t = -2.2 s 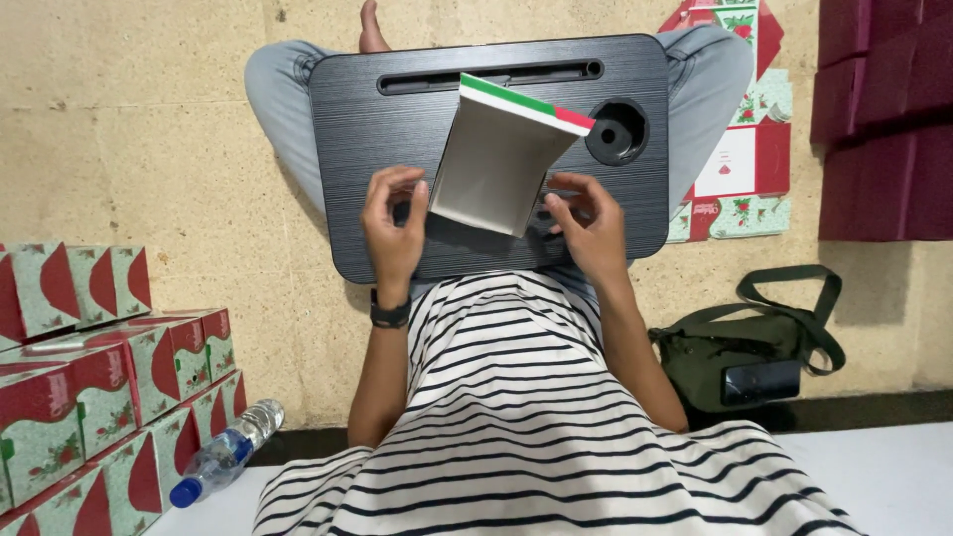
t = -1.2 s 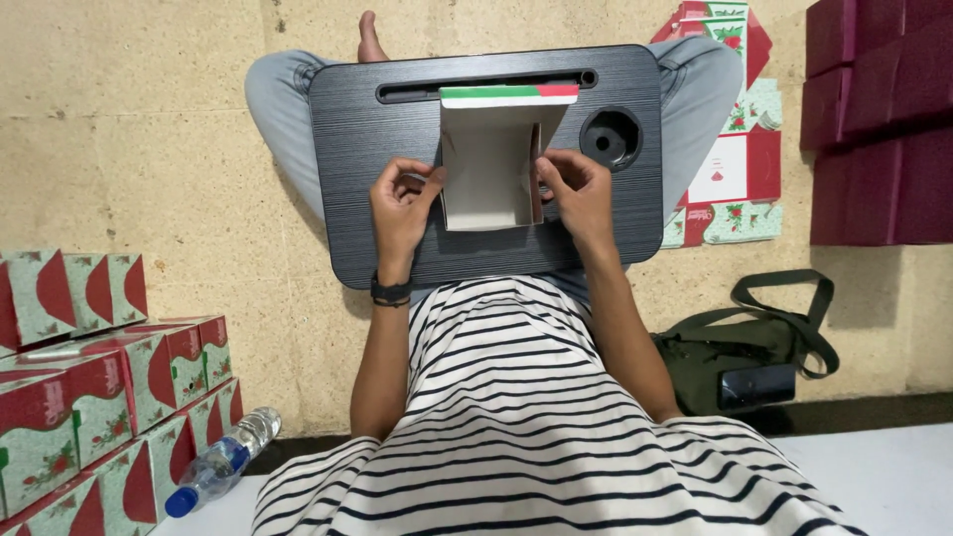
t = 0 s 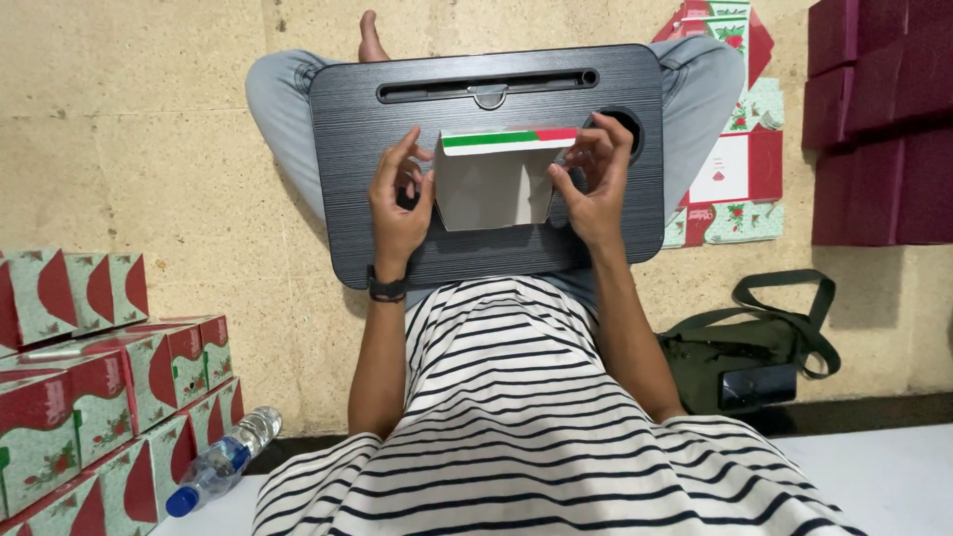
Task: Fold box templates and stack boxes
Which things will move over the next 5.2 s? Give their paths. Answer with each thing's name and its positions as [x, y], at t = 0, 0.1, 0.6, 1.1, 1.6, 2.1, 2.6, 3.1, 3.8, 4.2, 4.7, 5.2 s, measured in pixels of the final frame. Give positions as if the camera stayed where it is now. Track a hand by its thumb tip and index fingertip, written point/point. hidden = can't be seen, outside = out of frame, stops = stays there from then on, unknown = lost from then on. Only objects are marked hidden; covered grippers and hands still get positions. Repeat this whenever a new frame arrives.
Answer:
red and green floral gift box: [496, 180] [497, 180] [499, 176] [496, 179] [495, 179] [495, 179] [495, 178] [496, 181] [514, 252] [507, 263] stops
left hand: [428, 171]/[415, 130] [429, 175]/[412, 120] [435, 180]/[455, 153] [467, 237]/[460, 166] [460, 231]/[462, 198] [463, 232]/[465, 199] [462, 227]/[463, 201] [441, 201]/[415, 134] [491, 247]/[486, 230] [512, 267]/[509, 257] [508, 262]/[508, 256] [479, 265]/[475, 263]
right hand: [551, 162]/[599, 116] [551, 165]/[598, 110] [544, 170]/[540, 150] [540, 246]/[542, 162] [531, 232]/[535, 183] [532, 229]/[531, 187] [534, 227]/[532, 190] [570, 186]/[583, 124] [539, 237]/[544, 220] [525, 265]/[528, 251] [534, 263]/[532, 243] [548, 259]/[550, 253]

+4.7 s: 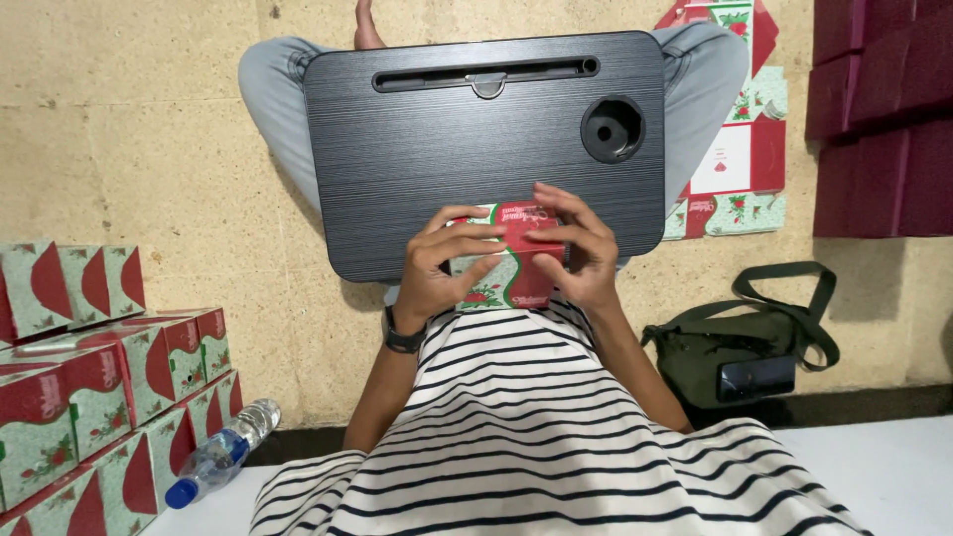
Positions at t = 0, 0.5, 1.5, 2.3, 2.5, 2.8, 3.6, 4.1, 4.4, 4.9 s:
red and green floral gift box: [503, 256] [505, 254] [512, 286] [506, 287] [508, 285] [506, 283] [504, 240] [492, 169] [492, 170] [423, 176]
left hand: [504, 255]/[504, 250] [474, 258]/[471, 256] [497, 259]/[502, 248] [497, 270]/[502, 255] [499, 267]/[499, 255] [476, 258]/[481, 252] [449, 197]/[462, 178] [405, 214]/[401, 182] [490, 214]/[425, 160] [472, 205]/[409, 133]
right hand: [531, 256]/[529, 236] [545, 252]/[547, 246] [517, 263]/[516, 254] [503, 273]/[506, 259] [504, 270]/[508, 260] [507, 263]/[507, 257] [568, 201]/[547, 181] [586, 195]/[573, 174] [578, 195]/[562, 163] [586, 204]/[556, 197]

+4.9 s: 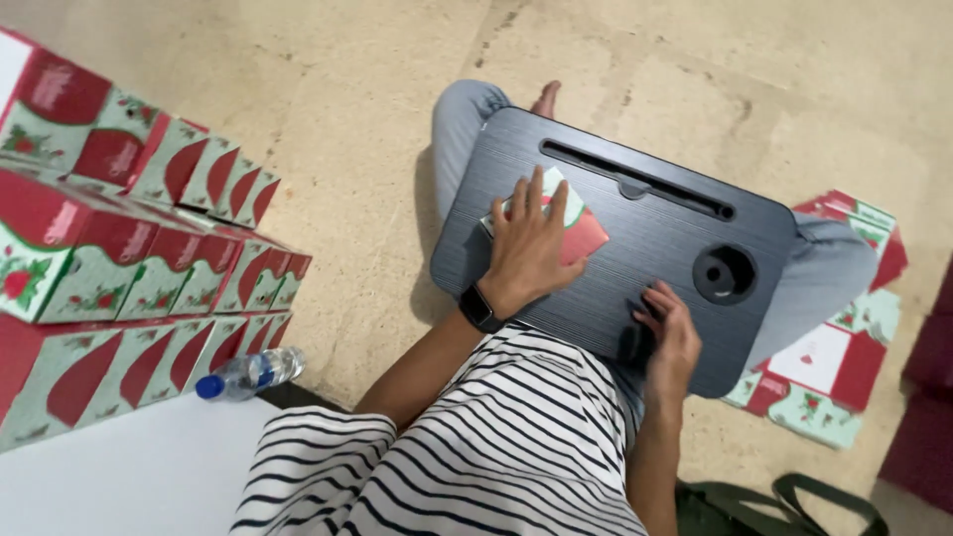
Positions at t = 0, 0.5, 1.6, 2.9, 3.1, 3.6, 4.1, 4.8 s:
red and green floral gift box: [548, 220] [473, 206] outside outside outside hidden hidden hidden
flat die-cut box template: [816, 348] [816, 348] [816, 348] [816, 348] [816, 348] [816, 348] [862, 352] [830, 337]
left hand: [585, 262]/[565, 182] [512, 254]/[486, 161] outside outside [24, 172]/outside unknown
right hand: [681, 310]/[653, 291] [701, 309]/[687, 300] [697, 305]/[690, 300] [772, 343]/[772, 337] [813, 398]/[812, 392] [803, 403]/[800, 410] [811, 400]/[808, 420] [803, 391]/[797, 404]

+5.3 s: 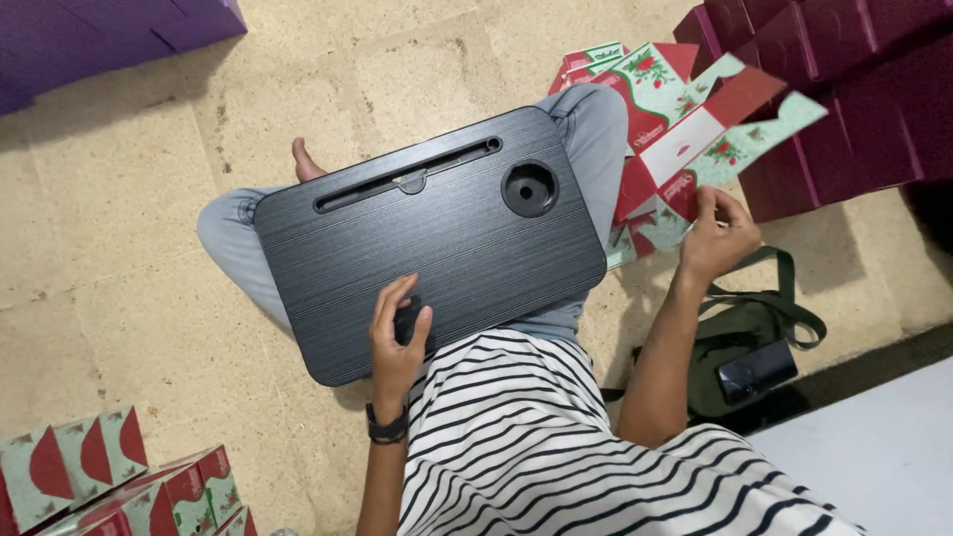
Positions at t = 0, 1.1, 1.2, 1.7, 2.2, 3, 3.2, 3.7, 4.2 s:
flat die-cut box template: [688, 137] [429, 245] [397, 259] [395, 262] [356, 286] stops
left hand: [427, 308]/[415, 277] [330, 295]/[301, 270] [294, 298]/[254, 275] [414, 279]/[404, 246] [429, 293]/[430, 255] [480, 210]/[436, 142] [474, 204]/[437, 145] stops
right hand: [697, 188]/[703, 192] [441, 296]/[437, 289] [468, 277]/[465, 271] [512, 237]/[538, 203] [456, 272]/[469, 226] [476, 246]/[470, 233] [474, 218]/[482, 213] [476, 227]/[487, 226] [492, 271]/[508, 270]

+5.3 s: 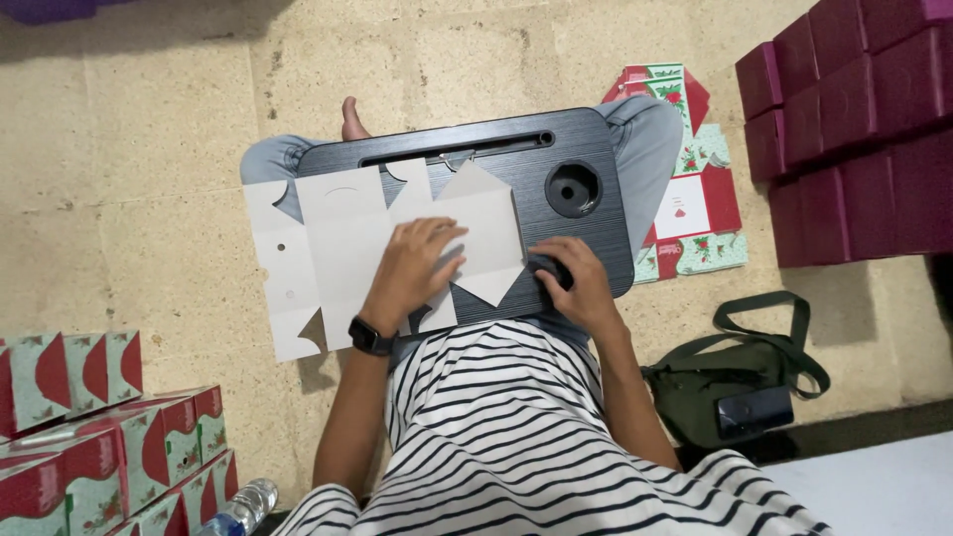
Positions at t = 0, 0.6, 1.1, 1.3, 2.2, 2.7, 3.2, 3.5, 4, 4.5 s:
flat die-cut box template: [384, 250] [381, 245] [379, 242] [378, 240] [383, 237] [417, 221] [429, 218] stops
left hand: [458, 259]/[464, 236] [472, 267]/[467, 261] [468, 258]/[439, 219] [467, 258]/[443, 221] [468, 256]/[445, 224] [465, 244]/[454, 216] [492, 309]/[476, 248] [489, 291]/[474, 250] [467, 246]/[447, 207] [467, 245]/[455, 208]
right hand: [535, 272]/[530, 255] [507, 253]/[517, 254] [476, 259]/[518, 215] [499, 248]/[522, 216] [479, 255]/[525, 225] [555, 221]/[561, 227] [559, 240]/[561, 247] [520, 241]/[508, 234] [486, 244]/[494, 238] [485, 245]/[491, 207]

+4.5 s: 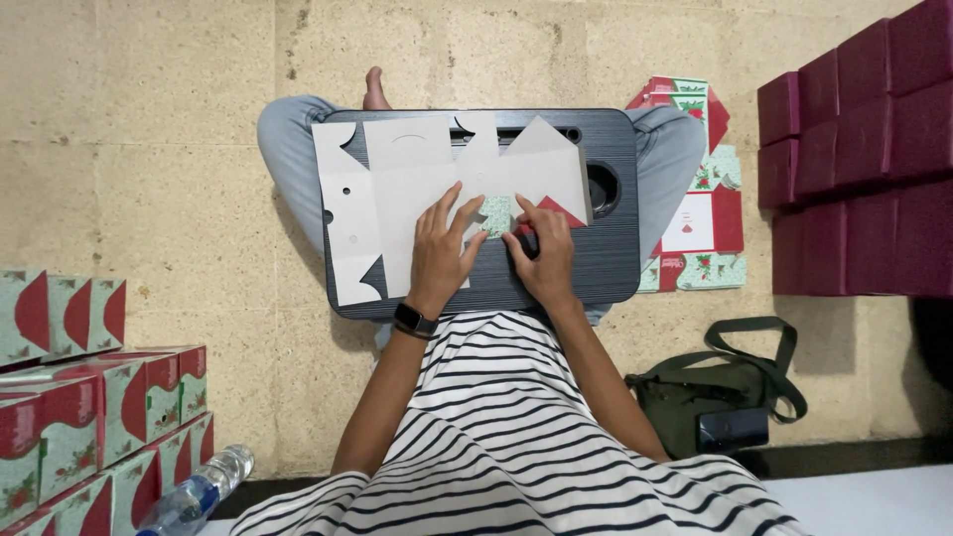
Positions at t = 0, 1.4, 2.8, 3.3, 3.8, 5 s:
flat die-cut box template: [450, 201] [447, 201] [490, 183] [492, 184] [500, 188] [510, 181]
left hand: [487, 233]/[481, 194] [481, 224]/[483, 207] [488, 237]/[482, 230] [457, 237]/[437, 235] [455, 239]/[447, 237] [467, 233]/[455, 231]
right hand: [504, 236]/[517, 198] [494, 224]/[502, 219] [506, 240]/[510, 235] [501, 231]/[515, 233] [496, 232]/[512, 227] [502, 232]/[507, 230]

